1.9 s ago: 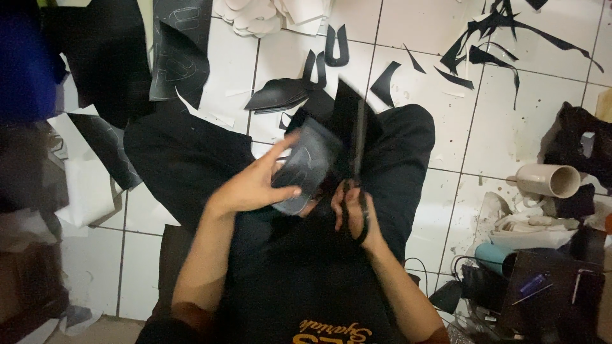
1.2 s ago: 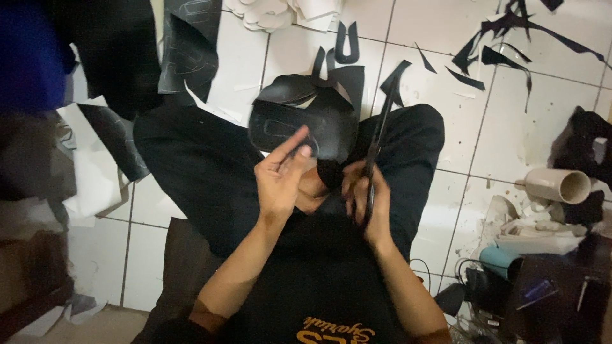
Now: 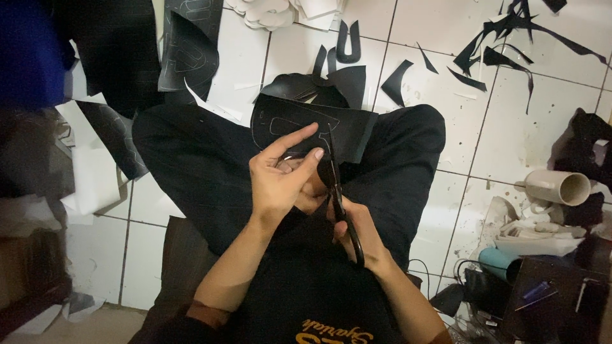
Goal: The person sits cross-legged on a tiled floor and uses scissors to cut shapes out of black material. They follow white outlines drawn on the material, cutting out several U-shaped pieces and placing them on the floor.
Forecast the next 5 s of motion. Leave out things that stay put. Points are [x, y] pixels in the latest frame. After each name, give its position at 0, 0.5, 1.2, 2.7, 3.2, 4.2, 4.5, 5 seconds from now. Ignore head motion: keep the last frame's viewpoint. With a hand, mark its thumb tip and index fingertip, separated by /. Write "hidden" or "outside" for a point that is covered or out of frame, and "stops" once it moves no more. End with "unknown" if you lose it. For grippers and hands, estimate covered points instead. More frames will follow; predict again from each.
large black scissors: [338, 194] [339, 194] [342, 193] [337, 204] [337, 210] [332, 215] [338, 229] [351, 237]
black U-shaped piece: [306, 128] [306, 124] [314, 118] [334, 143] [330, 160] [319, 182] [322, 184] [335, 184]
left hand: [320, 155]/[311, 131] [316, 146]/[302, 117] [327, 156]/[310, 124] [321, 166]/[320, 117] [323, 163]/[329, 118] [304, 170]/[335, 144] [305, 176]/[339, 158] [318, 179]/[357, 145]
right hand: [336, 224]/[328, 225] [337, 221]/[333, 228] [342, 217]/[327, 221] [334, 230]/[328, 234] [332, 233]/[327, 238] [331, 251]/[335, 251] [345, 252]/[334, 252] [366, 253]/[340, 251]

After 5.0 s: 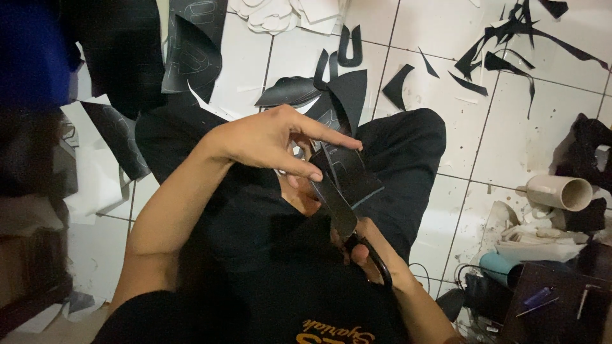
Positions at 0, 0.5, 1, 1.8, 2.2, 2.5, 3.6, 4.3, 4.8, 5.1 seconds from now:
large black scissors: [352, 237] [348, 209] [347, 205] [342, 217] [349, 208] [347, 207] [350, 204] [351, 207] [346, 205] [355, 193]
black U-shaped piece: [337, 183] [349, 177] [350, 171] [347, 183] [356, 169] [352, 161] [354, 153] [359, 168] [352, 171] [357, 188]
left hand: [320, 178]/[359, 145] [327, 163]/[344, 128] [324, 153]/[318, 140] [319, 184]/[352, 158] [327, 178]/[349, 133] [325, 165]/[342, 123] [339, 168]/[333, 117] [340, 177]/[335, 127] [330, 136]/[331, 138] [343, 155]/[342, 160]
right hand: [367, 253]/[341, 251] [373, 250]/[353, 263] [379, 253]/[356, 264] [375, 259]/[345, 258] [380, 253]/[354, 260] [382, 256]/[357, 273] [358, 248]/[346, 251] [348, 229]/[336, 232] [339, 233]/[333, 235] [329, 210]/[330, 217]

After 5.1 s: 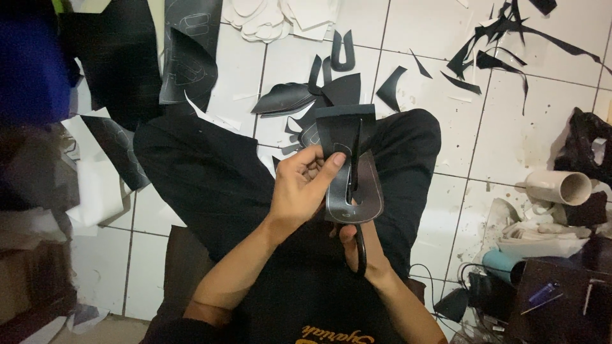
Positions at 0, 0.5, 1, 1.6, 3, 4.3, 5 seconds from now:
large black scissors: [353, 196] [346, 203] [342, 205] [354, 190] [337, 196] [342, 194] [350, 185]
black U-shaped piece: [353, 191] [331, 188] [309, 195] [284, 199] [303, 116] [320, 131] [329, 146]
left hand: [337, 159]/[338, 164] [327, 149]/[336, 158] [319, 154]/[328, 159] [313, 190]/[309, 178] [321, 155]/[314, 120] [332, 163]/[322, 129] [338, 180]/[336, 141]
right hand: [327, 214]/[329, 221] [347, 233]/[334, 238] [348, 247]/[346, 248] [353, 207]/[340, 223] [335, 232]/[324, 218] [335, 227]/[331, 225] [340, 212]/[336, 216]

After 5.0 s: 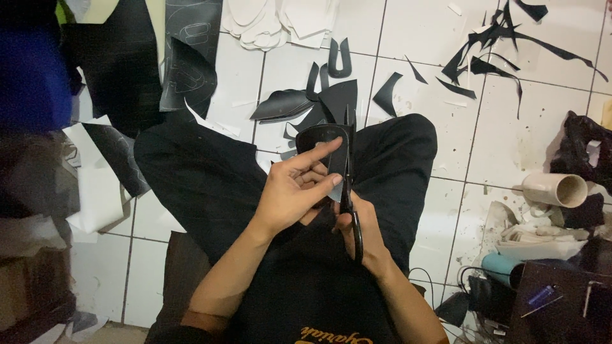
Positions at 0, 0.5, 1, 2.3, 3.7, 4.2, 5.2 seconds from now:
large black scissors: [348, 186] [349, 187] [345, 190] [345, 193] [346, 192] [344, 192] [341, 197]
black U-shaped piece: [327, 148] [325, 149] [314, 143] [314, 144] [315, 147] stops
left hand: [336, 181]/[333, 144] [344, 172]/[337, 142] [335, 158]/[331, 138] [329, 170]/[332, 134] [336, 159]/[326, 134] [337, 156]/[327, 132] [322, 165]/[315, 118]
right hand: [338, 213]/[335, 217] [341, 214]/[330, 208] [341, 223]/[333, 222] [343, 230]/[336, 228] [346, 234]/[333, 228] [331, 220]/[331, 225] [341, 234]/[335, 233]

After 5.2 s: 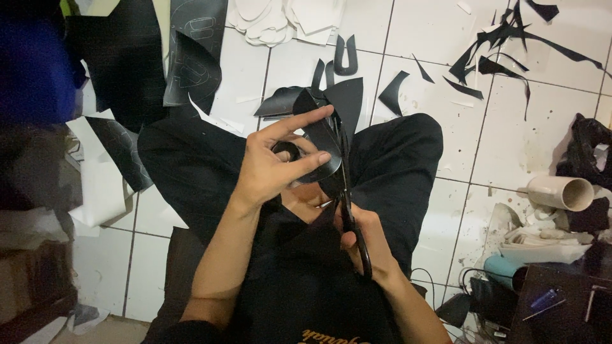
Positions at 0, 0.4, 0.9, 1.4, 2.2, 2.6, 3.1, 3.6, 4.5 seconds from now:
large black scissors: [346, 196] [345, 199] [347, 198] [346, 199] [351, 193] [373, 182] [393, 179] [394, 180] [414, 153]
black U-shaped piece: [318, 148] [314, 147] [322, 148] [319, 148] [331, 167] [324, 139] [337, 65] [338, 70] [338, 70]
long black sheet with white outlines: [346, 101] [346, 101] [346, 101] [346, 101] [346, 101] [346, 101] [346, 101] [346, 101] [411, 137]
left hand: [328, 163]/[322, 116] [324, 154]/[320, 103] [328, 155]/[328, 106] [325, 159]/[326, 107] [337, 177]/[340, 121] [326, 144]/[321, 106] [332, 78]/[314, 65] [301, 79]/[297, 76] [373, 201]/[381, 172]
right hand: [346, 233]/[338, 232] [342, 235]/[342, 240] [344, 233]/[337, 226] [339, 237]/[342, 237] [342, 229]/[338, 228] [368, 202]/[357, 215] [383, 199]/[372, 209] [384, 192]/[374, 214] [371, 165]/[381, 159]

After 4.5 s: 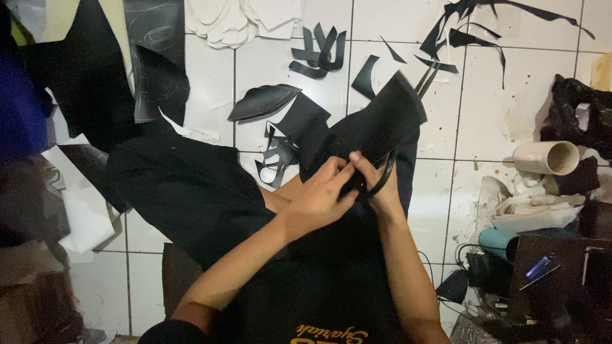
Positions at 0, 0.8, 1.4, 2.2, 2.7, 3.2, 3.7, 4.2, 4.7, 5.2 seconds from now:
large black scissors: [394, 139] [391, 154] [317, 210] [317, 214] [314, 211] [318, 213] [317, 210] [317, 202] [387, 132] [322, 184]
long black sheet with white outlines: [368, 132] [275, 137] [269, 134] [273, 137] [283, 143] [288, 144] [304, 154] [282, 102] stops
small black rectangular piece with white U outline: hidden hidden hidden hidden hidden hidden hidden [280, 183] [288, 160] [250, 127]
left hand: [356, 194]/[361, 164] [286, 151]/[281, 119] [284, 166]/[273, 118] [280, 171]/[268, 119] [288, 184]/[278, 125] [290, 186]/[280, 127] [298, 200]/[285, 131] [292, 190]/[272, 120] [236, 149]/[235, 142] [279, 143]/[262, 122]
right hand: [352, 157]/[363, 148] [378, 165]/[358, 171] [317, 253]/[310, 243] [318, 257]/[322, 253] [318, 255]/[314, 248] [316, 249]/[319, 252] [318, 247]/[293, 207] [311, 235]/[317, 243] [327, 168]/[339, 153] [315, 214]/[301, 203]

